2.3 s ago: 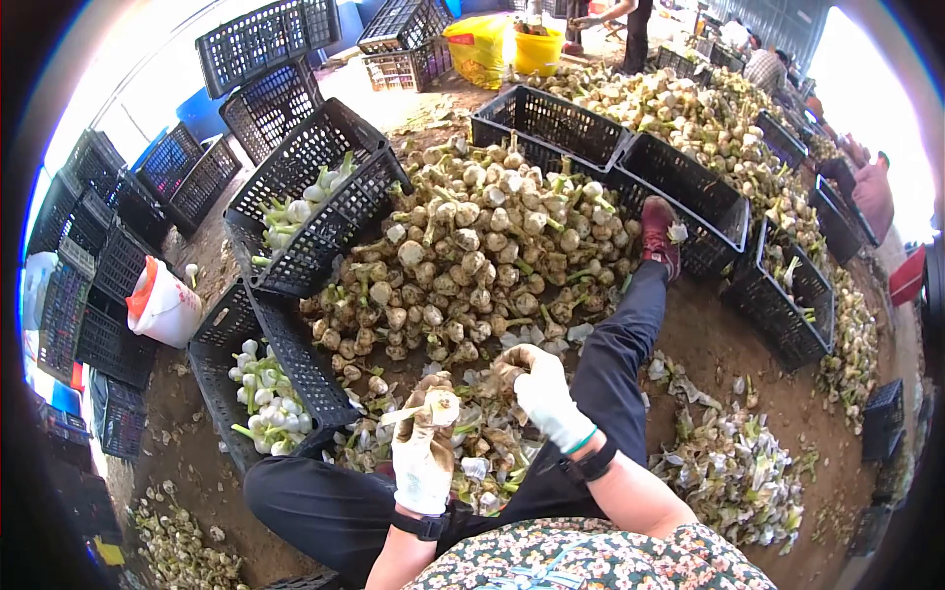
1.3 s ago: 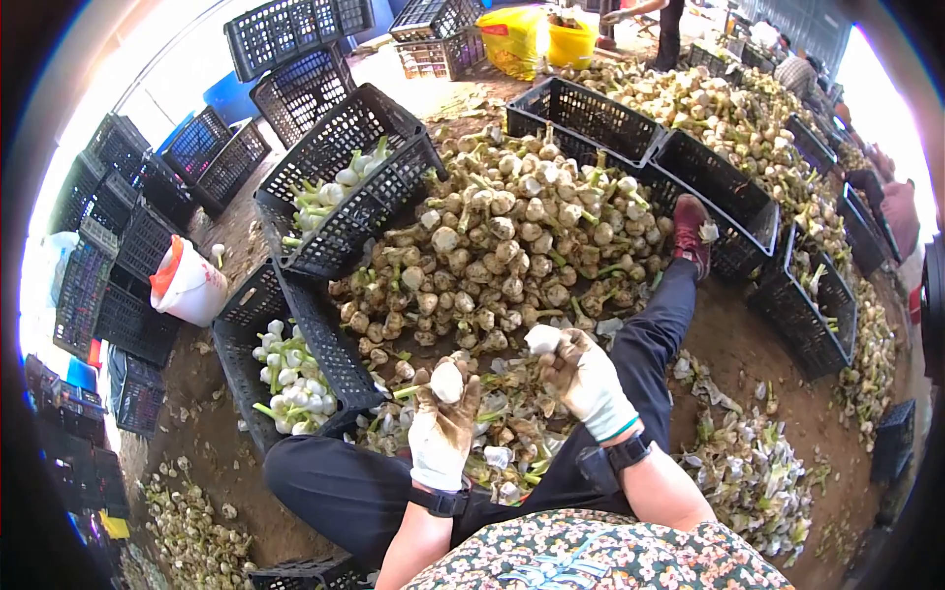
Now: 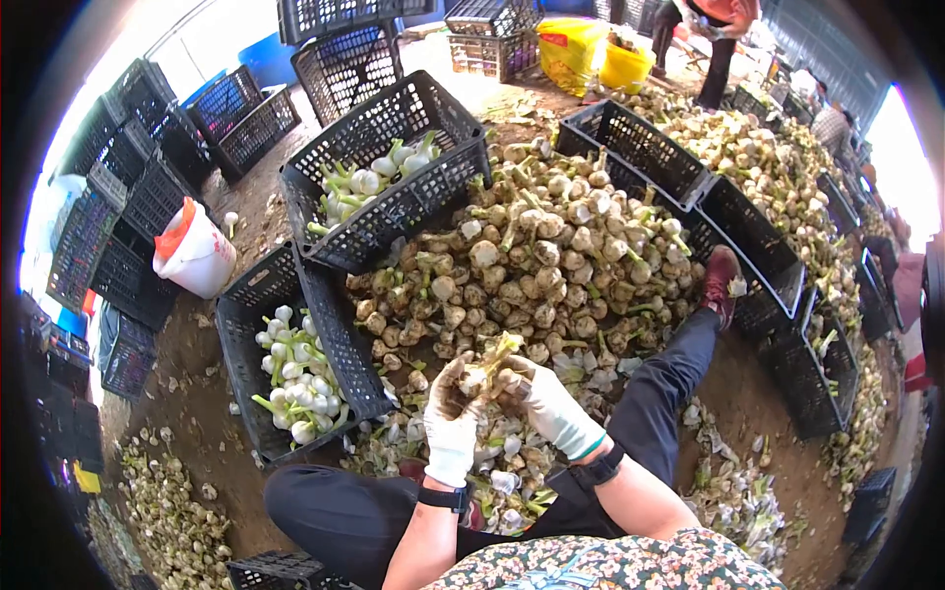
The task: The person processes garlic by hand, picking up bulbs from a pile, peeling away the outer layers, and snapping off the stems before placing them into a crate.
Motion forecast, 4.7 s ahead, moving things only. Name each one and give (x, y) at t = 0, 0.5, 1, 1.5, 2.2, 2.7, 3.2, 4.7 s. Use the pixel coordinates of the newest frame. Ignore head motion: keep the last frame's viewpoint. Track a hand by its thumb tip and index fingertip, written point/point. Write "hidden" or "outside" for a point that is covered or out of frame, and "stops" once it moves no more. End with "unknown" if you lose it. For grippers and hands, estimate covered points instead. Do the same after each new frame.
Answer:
garlic bulb with stem: (478, 378) (515, 408) (529, 417) (521, 435) (498, 411) (469, 409) hidden hidden
left hand: (485, 392)/(459, 361) (515, 423)/(495, 388) (529, 419)/(519, 389) (536, 453)/(520, 391) (494, 423)/(480, 401) (440, 408)/(453, 392) (388, 390)/(394, 376) (526, 421)/(497, 372)
right hand: (498, 376)/(490, 362) (532, 412)/(522, 391) (560, 420)/(546, 398) (558, 424)/(560, 395) (531, 435)/(528, 420) (552, 400)/(547, 395) (500, 348)/(497, 334) (548, 408)/(537, 379)

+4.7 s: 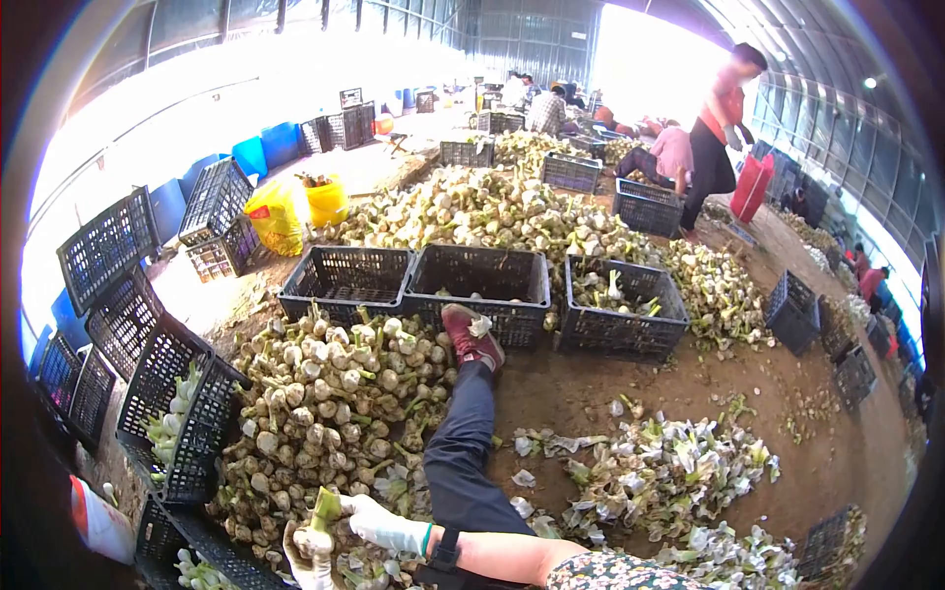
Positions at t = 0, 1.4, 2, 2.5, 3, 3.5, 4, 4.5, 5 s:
garlic bulb with long green stem: (314, 537) (304, 551) (298, 551) (293, 561) (284, 560) (294, 551) (286, 556) (293, 547) (294, 551)
left hand: (321, 546)/(289, 523) (324, 557)/(285, 530) (306, 556)/(281, 546) (276, 566)/(277, 547) (269, 565)/(267, 548) (305, 550)/(289, 542) (273, 563)/(270, 546) (307, 551)/(291, 546) (278, 559)/(277, 542)
right hand: (334, 530)/(316, 514) (320, 540)/(310, 527) (323, 545)/(314, 534) (364, 534)/(360, 530) (329, 541)/(329, 539) (316, 545)/(314, 541) (324, 529)/(322, 522) (315, 545)/(319, 546) (327, 543)/(326, 541)

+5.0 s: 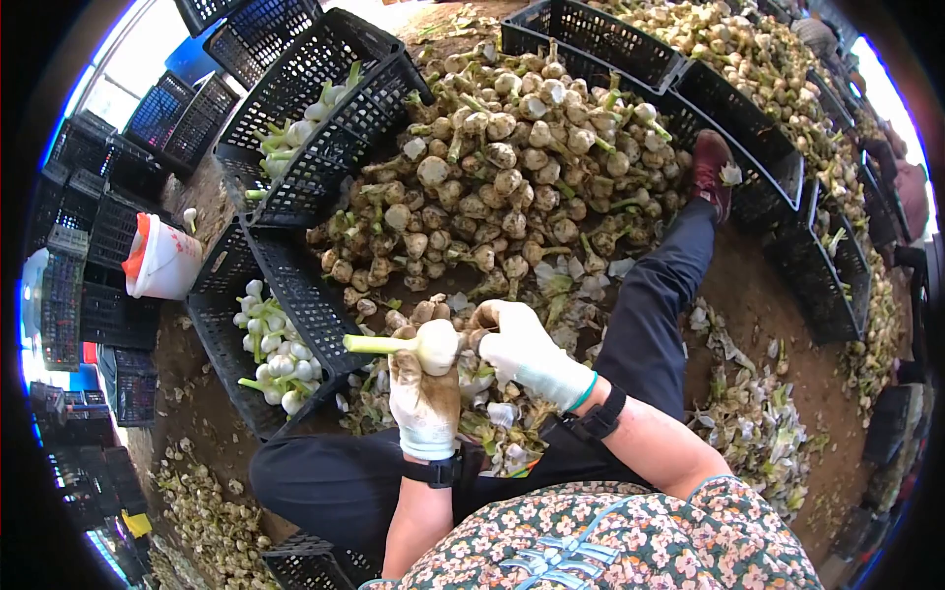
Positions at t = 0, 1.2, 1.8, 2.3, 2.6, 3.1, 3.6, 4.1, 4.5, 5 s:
garlic bulb with stem: hidden (450, 298) (470, 344) (470, 349) (466, 352) (471, 364) (471, 385) (467, 390) (463, 397) (448, 378)
left hand: (402, 354)/(411, 324) (472, 322)/(428, 280) (498, 370)/(449, 327) (490, 368)/(450, 321) (472, 370)/(450, 319) (500, 379)/(456, 333) (491, 404)/(449, 336) (483, 396)/(452, 336) (478, 404)/(454, 341) (446, 396)/(428, 372)
right hand: (480, 341)/(476, 335) (464, 287)/(454, 279) (495, 348)/(474, 326) (503, 356)/(492, 334) (504, 354)/(493, 337) (508, 355)/(500, 339) (534, 329)/(532, 308) (498, 387)/(496, 372) (488, 392)/(490, 373) (497, 373)/(492, 348)

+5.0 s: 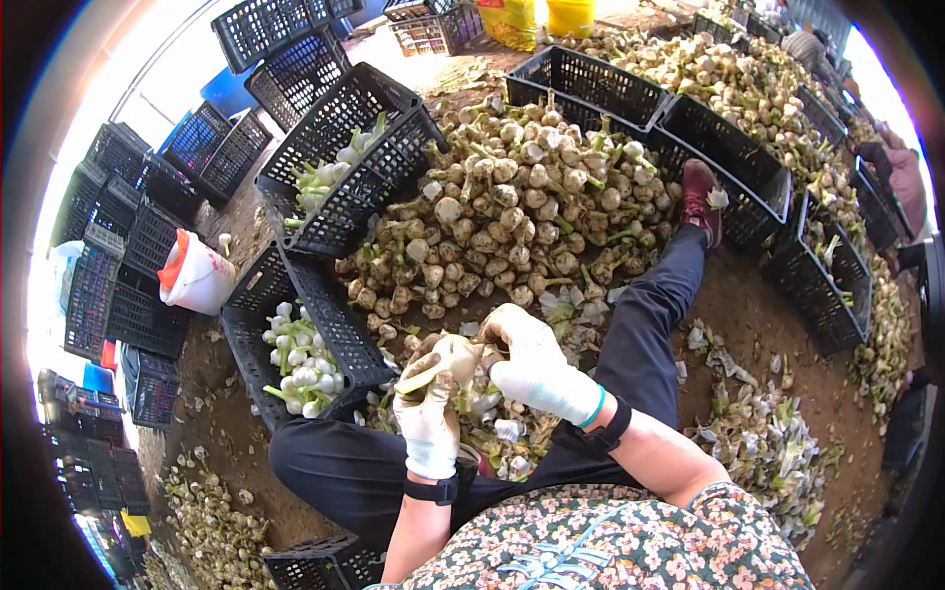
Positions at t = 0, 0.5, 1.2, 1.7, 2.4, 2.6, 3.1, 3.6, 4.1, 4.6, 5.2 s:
garlic bulb with stem: (450, 361) (421, 362) hidden hidden hidden hidden hidden hidden hidden hidden hidden
garlic bulb with stem: hidden hidden hidden hidden (442, 331) (448, 344) (459, 356) (456, 354) (463, 356) (457, 362) (458, 377)
left hand: (447, 374)/(434, 355) (393, 362)/(402, 337) (472, 367)/(473, 354) (445, 372)/(443, 366) (455, 347)/(423, 317) (465, 359)/(432, 325) (480, 375)/(446, 337) (471, 376)/(437, 340) (455, 369)/(439, 342) (465, 365)/(447, 340) (478, 393)/(445, 336)
right hand: (491, 360)/(487, 338) (516, 348)/(512, 328) (486, 348)/(452, 361) (456, 372)/(439, 384) (462, 332)/(455, 323) (451, 332)/(447, 324) (457, 351)/(454, 336) (482, 341)/(474, 324) (498, 345)/(480, 323) (490, 355)/(476, 345) (489, 373)/(481, 359)

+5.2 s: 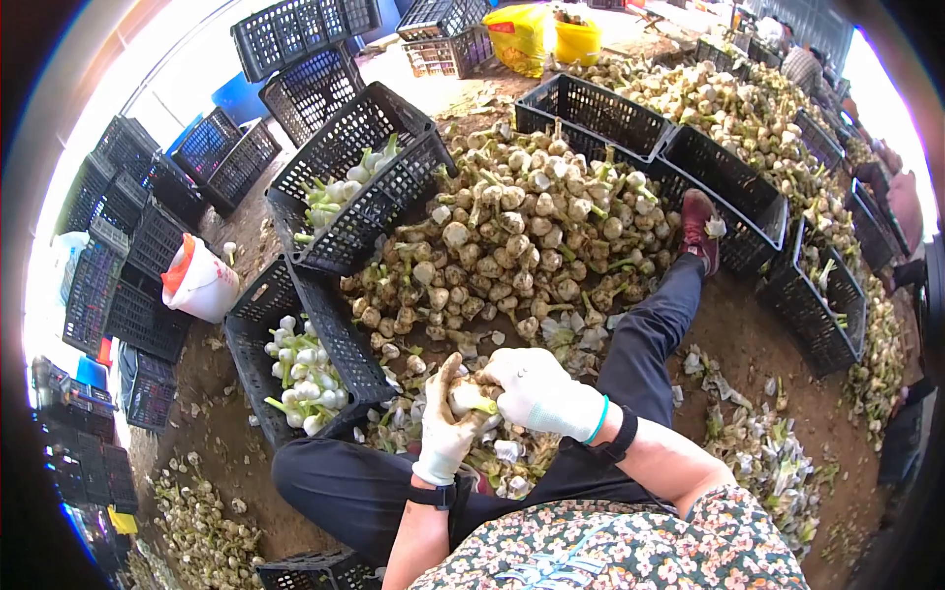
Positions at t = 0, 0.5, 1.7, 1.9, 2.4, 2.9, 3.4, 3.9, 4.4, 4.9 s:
garlic bulb with stem: (467, 397) (466, 388) (448, 390) (449, 390) (441, 390) (447, 373) (450, 377) hidden hidden hidden
garlic bulb with stem: hidden hidden hidden hidden hidden hidden hidden hidden (467, 353) (457, 372)
left hand: (485, 413)/(455, 358) (480, 402)/(452, 365) (457, 389)/(438, 378) (449, 389)/(436, 377) (423, 389)/(432, 373) (429, 377)/(430, 353) (419, 373)/(432, 357) (349, 367)/(369, 345) (475, 365)/(452, 335) (486, 386)/(451, 356)
right hand: (497, 394)/(489, 381) (493, 390)/(492, 373) (478, 397)/(475, 382) (480, 390)/(480, 375) (497, 388)/(500, 385) (463, 384)/(464, 360) (473, 375)/(468, 372) (525, 331)/(518, 318) (492, 345)/(481, 339) (471, 361)/(464, 347)

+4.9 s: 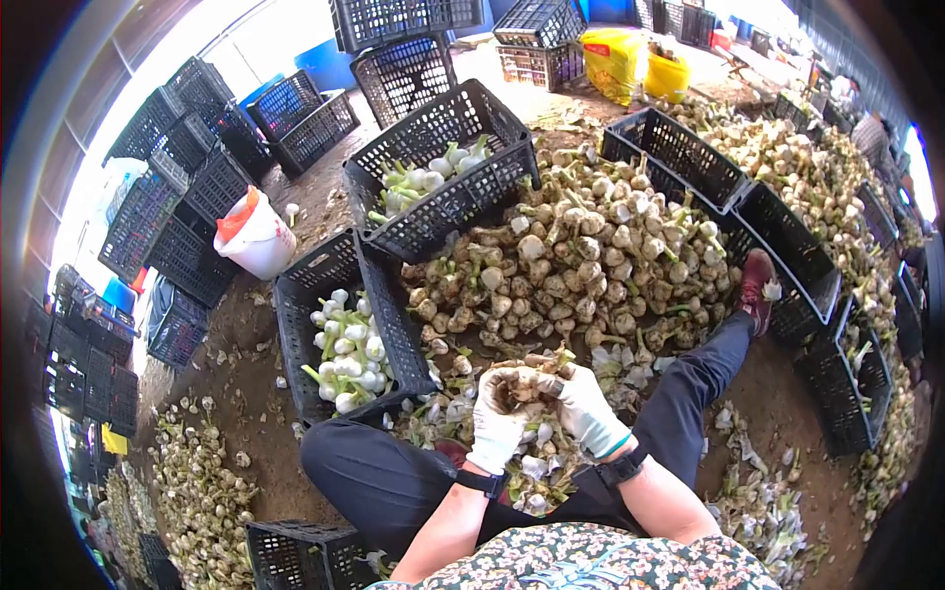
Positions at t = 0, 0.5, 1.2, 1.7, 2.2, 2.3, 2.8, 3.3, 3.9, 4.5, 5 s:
garlic bulb with stem: (518, 385) (526, 385) (521, 395) (528, 409) (515, 395) (511, 394) hidden hidden hidden hidden hidden
garlic bulb with stem: hidden hidden hidden hidden hidden hidden hidden hidden (491, 373) (511, 380) (520, 385)
left hand: (542, 403)/(515, 368) (511, 386)/(511, 366) (534, 413)/(517, 364) (543, 425)/(530, 373) (499, 394)/(496, 377) (489, 389)/(493, 372) (372, 361)/(402, 344) (506, 379)/(501, 377) (469, 390)/(454, 387) (526, 396)/(501, 368) (517, 397)/(503, 370)
right hand: (536, 377)/(530, 362) (557, 390)/(542, 364) (576, 378)/(579, 354) (549, 406)/(551, 389) (567, 377)/(571, 363) (578, 373)/(581, 362) (600, 346)/(605, 335) (555, 368)/(550, 357) (493, 371)/(492, 361) (514, 375)/(514, 360) (547, 391)/(533, 371)

